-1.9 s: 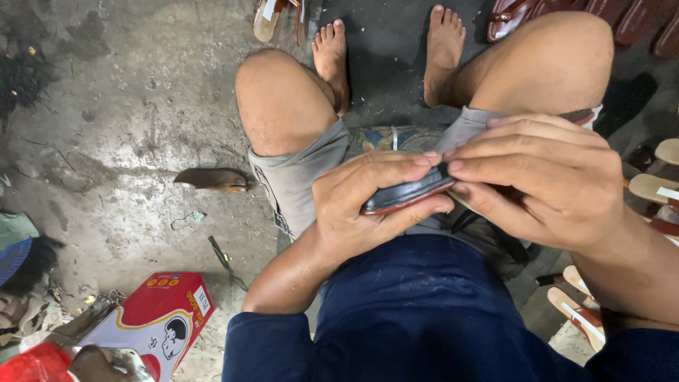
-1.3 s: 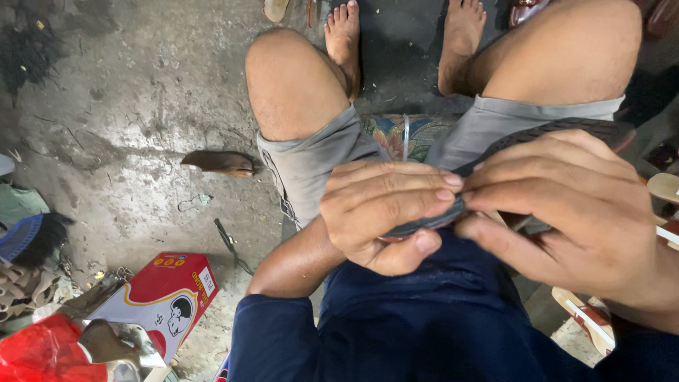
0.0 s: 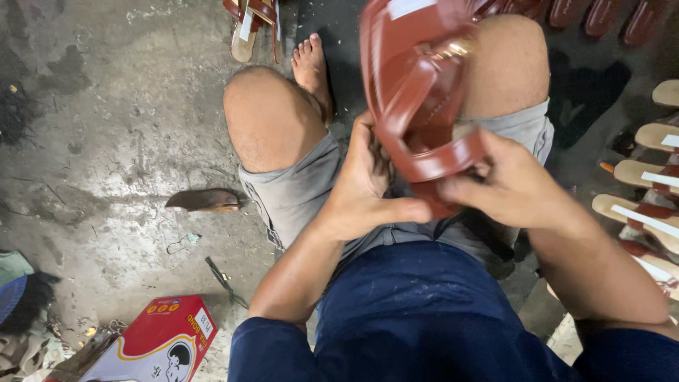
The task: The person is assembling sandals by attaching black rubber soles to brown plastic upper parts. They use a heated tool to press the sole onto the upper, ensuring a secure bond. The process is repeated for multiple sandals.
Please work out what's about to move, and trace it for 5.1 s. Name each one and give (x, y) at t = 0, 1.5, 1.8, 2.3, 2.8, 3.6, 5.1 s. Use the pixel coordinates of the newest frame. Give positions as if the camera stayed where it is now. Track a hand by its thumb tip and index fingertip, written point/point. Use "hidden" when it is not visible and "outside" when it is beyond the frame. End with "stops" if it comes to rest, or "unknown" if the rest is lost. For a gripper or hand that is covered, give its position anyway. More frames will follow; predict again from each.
brown sandal with black sole: (422, 101) (394, 164) (400, 192) (415, 193) (416, 197) (406, 195) (411, 180)
black-handled hammer: (488, 236) (488, 236) (488, 236) (507, 224) (473, 212) (487, 186) (494, 180)
left hand: (414, 181)/(389, 99) (380, 152)/(352, 97) (420, 208)/(375, 101) (418, 242)/(399, 134) (421, 257)/(404, 143) (412, 250)/(374, 122) (414, 200)/(407, 107)
right hand: (448, 160)/(440, 130) (436, 207)/(437, 179) (451, 250)/(439, 209) (487, 255)/(491, 232) (443, 265)/(442, 251) (454, 249)/(449, 233) (452, 185)/(457, 169)

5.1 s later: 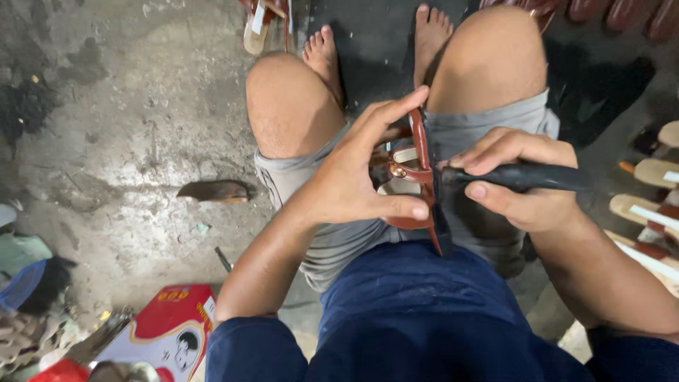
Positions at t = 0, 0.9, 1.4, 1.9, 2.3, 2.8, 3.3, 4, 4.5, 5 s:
brown sandal with black sole: (422, 175) (428, 183) (434, 193) (413, 199) (407, 218) (410, 216) (422, 172) (420, 173) (423, 175) (436, 178)
black-handled hammer: (509, 177) (551, 200) (565, 184) (525, 219) (495, 253) (506, 240) (508, 254) (516, 239) (519, 218) (526, 226)
left hand: (425, 197)/(420, 98) (435, 189)/(439, 144) (446, 209)/(454, 174) (428, 245)/(441, 148) (422, 265)/(439, 208) (431, 256)/(447, 208) (428, 194)/(376, 118) (436, 232)/(417, 145) (434, 215)/(427, 158) (449, 226)/(446, 166)
right hand: (467, 182)/(472, 164) (482, 206)/(488, 185) (492, 209)/(493, 186) (473, 246)/(475, 227) (455, 265)/(457, 252) (463, 263)/(458, 241) (455, 249)/(480, 218) (470, 237)/(474, 222) (477, 228)/(478, 212) (474, 232)/(474, 217)

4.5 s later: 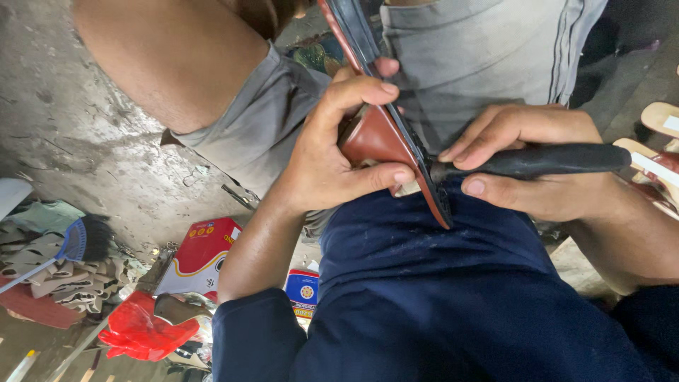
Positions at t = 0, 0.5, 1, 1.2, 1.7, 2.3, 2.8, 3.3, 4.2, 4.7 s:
brown sandal with black sole: (384, 122) (403, 124) (400, 114) (403, 116) (411, 137) (410, 146) (415, 151) (324, 105) outside outside
black-handled hammer: (530, 162) (541, 170) (530, 181) (532, 190) (561, 172) (523, 144) (551, 144) (530, 144) (500, 145) (500, 145)
left hand: (409, 173)/(385, 97) (429, 187)/(415, 105) (432, 198)/(400, 81) (440, 201)/(404, 87) (404, 179)/(330, 5) (405, 172)/(367, 59) (405, 173)/(359, 17) (356, 85)/outside outside outside
right hand: (469, 183)/(470, 162) (466, 187)/(465, 167) (475, 196)/(474, 180) (473, 198)/(474, 181) (502, 203)/(503, 182) (465, 179)/(467, 156) (491, 190)/(472, 158) (438, 228)/(455, 147) outside unknown

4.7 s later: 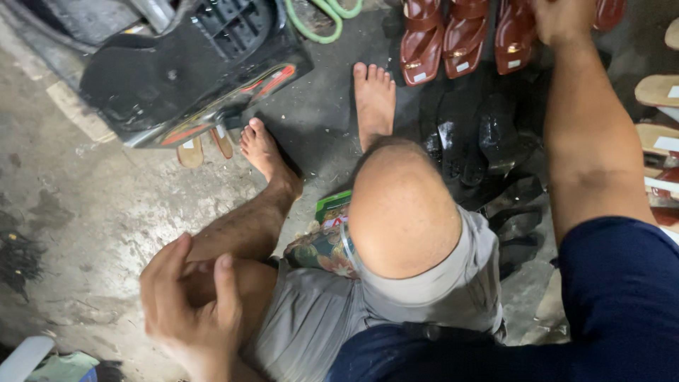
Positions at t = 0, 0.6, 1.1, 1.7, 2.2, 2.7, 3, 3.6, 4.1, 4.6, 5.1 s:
black rubber sole: (175, 66) (194, 75) (202, 103) (189, 110) outside (130, 55) (19, 46) (433, 242) (462, 208) stops
brown sandal upper with tan underside: (222, 142) (222, 142) (222, 142) (222, 142) (222, 142) (222, 142) (222, 142) (162, 132) (183, 147) (279, 301) outside
left hand: (221, 250)/(186, 239) (185, 172)/(52, 116) (191, 197)/(118, 161) (139, 204)/(113, 179) (109, 143)/outside (160, 165)/(104, 156) (76, 137)/(30, 146) (152, 193)/(142, 186) (175, 219)/(166, 216) outside (222, 295)/(161, 263)

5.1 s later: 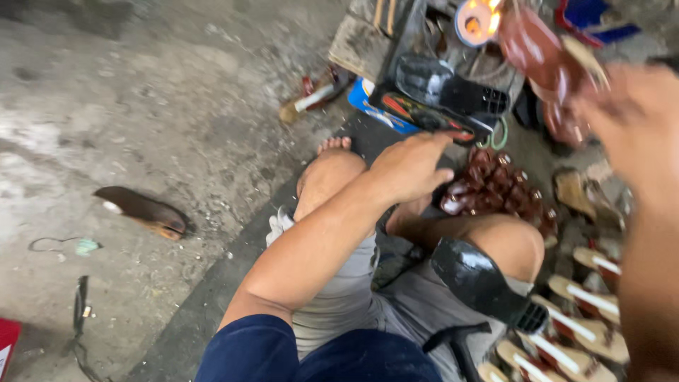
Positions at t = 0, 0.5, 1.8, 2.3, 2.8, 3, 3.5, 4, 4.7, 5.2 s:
black rubber sole: (488, 284) (488, 284) (488, 284) (497, 278) (541, 342) (441, 353) (440, 342) (437, 346) (419, 348) (466, 311)
brown sandal upper with tan underside: (552, 74) hidden (464, 243) (414, 307) (439, 310) (442, 304) (444, 298) (432, 308) (424, 301) (474, 280)
left hand: (458, 173)/(460, 130) (476, 183)/(474, 147) (488, 215)/(497, 184) (420, 264)/(418, 229) (430, 279)/(445, 246) (436, 288)/(455, 256) (443, 308)/(464, 275) (467, 358)/(475, 299) (455, 327)/(455, 291) (403, 319)/(399, 266)

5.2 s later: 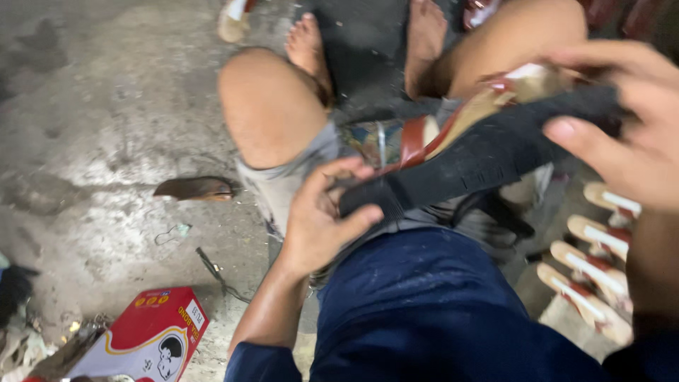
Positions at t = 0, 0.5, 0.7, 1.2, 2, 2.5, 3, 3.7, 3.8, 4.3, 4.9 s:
black rubber sole: (477, 157) (465, 173) (464, 175) (474, 157) (446, 181) (427, 158) (439, 168) (435, 176) (437, 172) (437, 167) (418, 165)
brown sandal upper with tan underside: (467, 119) (454, 127) (455, 126) (452, 116) (430, 133) (416, 90) (428, 97) (409, 188) (412, 188) (409, 187) (428, 137)
left hand: (375, 212)/(356, 156) (458, 205)/(431, 182) (460, 198)/(445, 159) (451, 149)/(454, 134) (437, 157)/(427, 120) (400, 127)/(404, 112) (410, 127)/(409, 79) (454, 104)/(437, 95) (451, 105)/(436, 95) (429, 105)/(435, 87) (329, 153)/(326, 134)
right hand: (554, 132)/(570, 100) (505, 133)/(517, 104) (497, 140)/(528, 116) (492, 116)/(503, 88) (476, 139)/(489, 115) (470, 119)/(476, 110) (463, 129)/(471, 104) (455, 135)/(464, 105) (457, 129)/(462, 96) (456, 108)/(452, 98) (494, 151)/(504, 145)

